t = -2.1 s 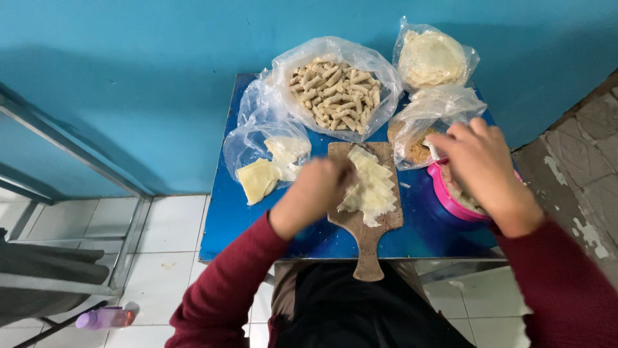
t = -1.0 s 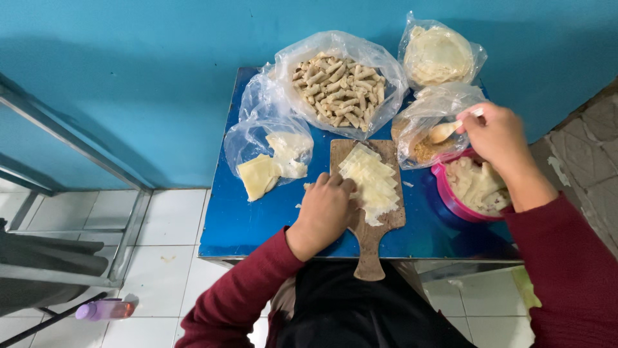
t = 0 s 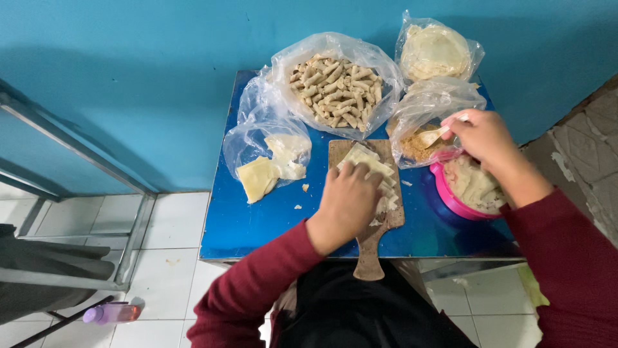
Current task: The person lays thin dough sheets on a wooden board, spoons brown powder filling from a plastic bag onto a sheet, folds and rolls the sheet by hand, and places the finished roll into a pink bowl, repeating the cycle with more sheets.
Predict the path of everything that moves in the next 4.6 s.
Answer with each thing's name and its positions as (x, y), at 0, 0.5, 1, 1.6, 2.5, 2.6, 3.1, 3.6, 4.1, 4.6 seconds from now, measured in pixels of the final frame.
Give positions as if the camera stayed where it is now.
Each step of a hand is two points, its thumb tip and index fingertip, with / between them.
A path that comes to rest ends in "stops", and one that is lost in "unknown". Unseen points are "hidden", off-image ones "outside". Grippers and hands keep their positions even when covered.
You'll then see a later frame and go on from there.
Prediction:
small white plastic spoon: (437, 133) (449, 135) (386, 189) (437, 134) (432, 135) stops
thin dough sheet: (384, 206) (384, 206) (384, 206) (373, 204) (372, 206) (371, 206) (370, 208) (370, 207) (376, 195) (369, 199)
left hand: (380, 195)/(379, 181) (348, 201)/(343, 193) (353, 202)/(345, 198) (347, 204)/(349, 187) (363, 202)/(367, 187) (361, 206)/(367, 188) (359, 205)/(366, 198) (362, 213)/(368, 197) (366, 196)/(363, 190) (360, 199)/(363, 191)
right hand: (451, 124)/(444, 125) (476, 121)/(468, 125) (406, 185)/(398, 182) (444, 143)/(442, 138) (384, 200)/(387, 191) (386, 200)/(385, 191) (382, 212)/(379, 201) (381, 214)/(380, 205) (381, 196)/(382, 184) (377, 207)/(371, 194)

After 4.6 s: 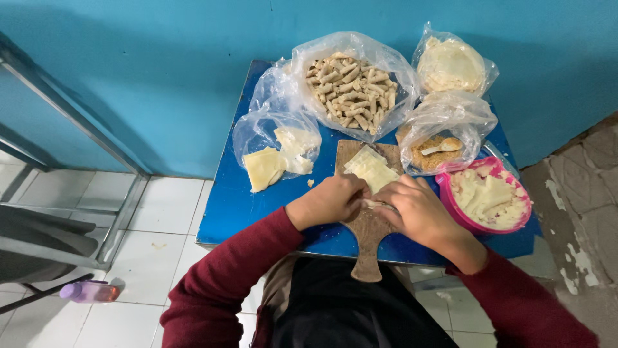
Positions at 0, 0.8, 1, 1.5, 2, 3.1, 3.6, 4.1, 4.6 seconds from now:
small white plastic spoon: (441, 148) (441, 148) (441, 148) (441, 148) (441, 148) (441, 148) (435, 150) (427, 146) (456, 141)
thin dough sheet: (373, 203) (369, 199) (368, 199) (369, 192) (368, 187) (369, 164) (373, 125) hidden hidden
left hand: (361, 204)/(365, 196) (364, 199)/(365, 193) (365, 203)/(363, 194) (364, 192)/(361, 189) (362, 194)/(361, 191) (364, 189)/(361, 155) (367, 121)/(369, 116) (358, 187)/(352, 177) (352, 195)/(348, 192)
right hand: (377, 213)/(373, 200) (377, 204)/(373, 197) (375, 203)/(375, 197) (373, 194)/(374, 191) (371, 192)/(375, 188) (382, 174)/(380, 167) (441, 153)/(444, 148) (422, 149)/(425, 147) (472, 129)/(466, 130)

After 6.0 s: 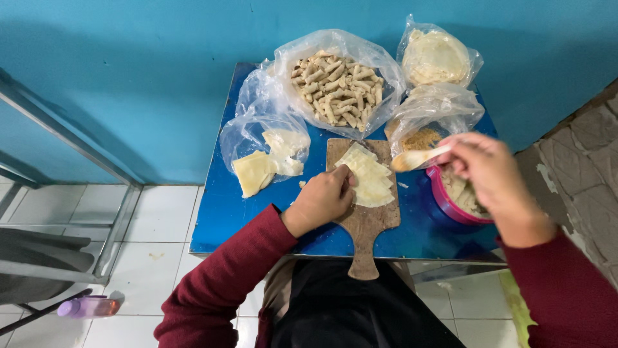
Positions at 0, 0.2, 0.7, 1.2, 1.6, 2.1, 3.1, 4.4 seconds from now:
small white plastic spoon: (421, 157) (394, 176) (386, 184) (394, 178) (436, 142) (427, 152) stops
left hand: (350, 189)/(349, 183) (351, 190)/(348, 181) (357, 189)/(358, 178) (357, 190)/(361, 175) (362, 190)/(366, 177) (363, 195)/(370, 178) (360, 194)/(364, 178) (365, 191)/(363, 187)
right hand: (452, 146)/(443, 145) (419, 165)/(409, 164) (409, 177)/(405, 172) (421, 167)/(413, 165) (453, 141)/(450, 127) (387, 205)/(389, 199) (387, 192)/(388, 174) (375, 190)/(381, 190)

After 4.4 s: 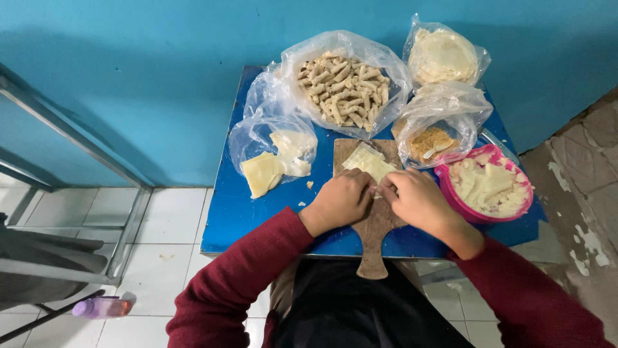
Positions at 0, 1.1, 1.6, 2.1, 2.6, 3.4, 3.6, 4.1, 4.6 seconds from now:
small white plastic spoon: (435, 150) (435, 150) (435, 150) (435, 150) (435, 150) (435, 150) (435, 150) (425, 156) (446, 130)
thin dough sheet: (376, 189) (372, 184) (371, 188) (370, 184) (369, 175) (371, 174) (367, 190) (332, 111) hidden
left hand: (372, 191)/(369, 187) (366, 184)/(368, 181) (364, 191)/(363, 184) (364, 187)/(361, 184) (362, 181)/(361, 169) (373, 180)/(376, 159) (363, 194)/(369, 189) (346, 117)/(340, 90) (358, 184)/(349, 171)
right hand: (382, 191)/(388, 190) (374, 186)/(379, 180) (375, 193)/(379, 187) (374, 189)/(378, 181) (379, 182)/(377, 176) (382, 174)/(376, 169) (429, 149)/(430, 145) (420, 157)/(421, 154) (451, 126)/(455, 125)

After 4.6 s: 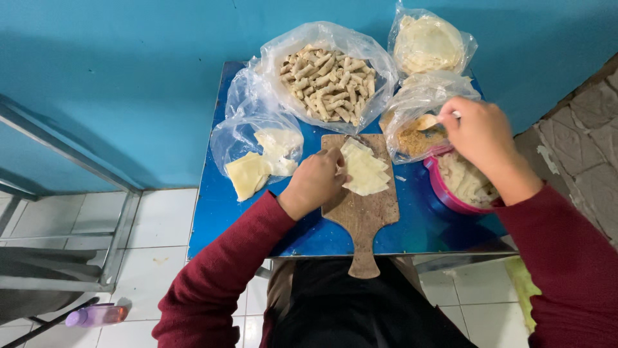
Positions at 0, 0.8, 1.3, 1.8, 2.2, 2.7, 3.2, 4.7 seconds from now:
small white plastic spoon: (435, 119) (432, 129) (401, 158) (375, 176) (426, 128) stops
left hand: (349, 178)/(339, 165) (350, 181)/(345, 175) (351, 179)/(345, 166) (351, 174)/(348, 162) (356, 173)/(356, 163) (364, 179)/(365, 167) (361, 180)/(364, 167) (357, 172)/(357, 169)
right hand: (440, 114)/(444, 113) (458, 116)/(451, 115) (427, 148)/(419, 144) (398, 191)/(390, 185) (426, 154)/(422, 135) (381, 184)/(383, 175) (378, 179)/(382, 160) (370, 172)/(369, 167)

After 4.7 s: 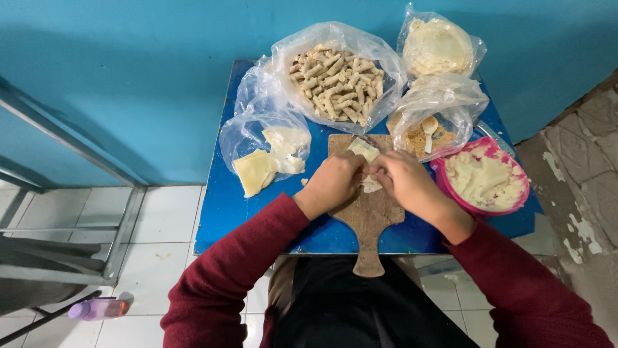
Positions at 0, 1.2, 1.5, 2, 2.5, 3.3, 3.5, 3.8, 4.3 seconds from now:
small white plastic spoon: (429, 133) (429, 133) (429, 133) (429, 133) hidden hidden hidden (439, 122) (435, 125)
thin dough sheet: (369, 174) (367, 163) (366, 160) (363, 151) (379, 91) hidden hidden hidden hidden
left hand: (362, 173)/(361, 170) (356, 176)/(359, 166) (357, 174)/(356, 164) (357, 166)/(353, 149) (359, 167)/(354, 155) (357, 165)/(351, 161) stops
right hand: (374, 174)/(374, 169) (372, 163)/(376, 159) (367, 162)/(374, 159) (367, 157)/(371, 151) (375, 100)/(375, 83) (433, 143)/(431, 145) (424, 138)/(420, 137) (448, 106)/(448, 105) (448, 112)/(440, 114)

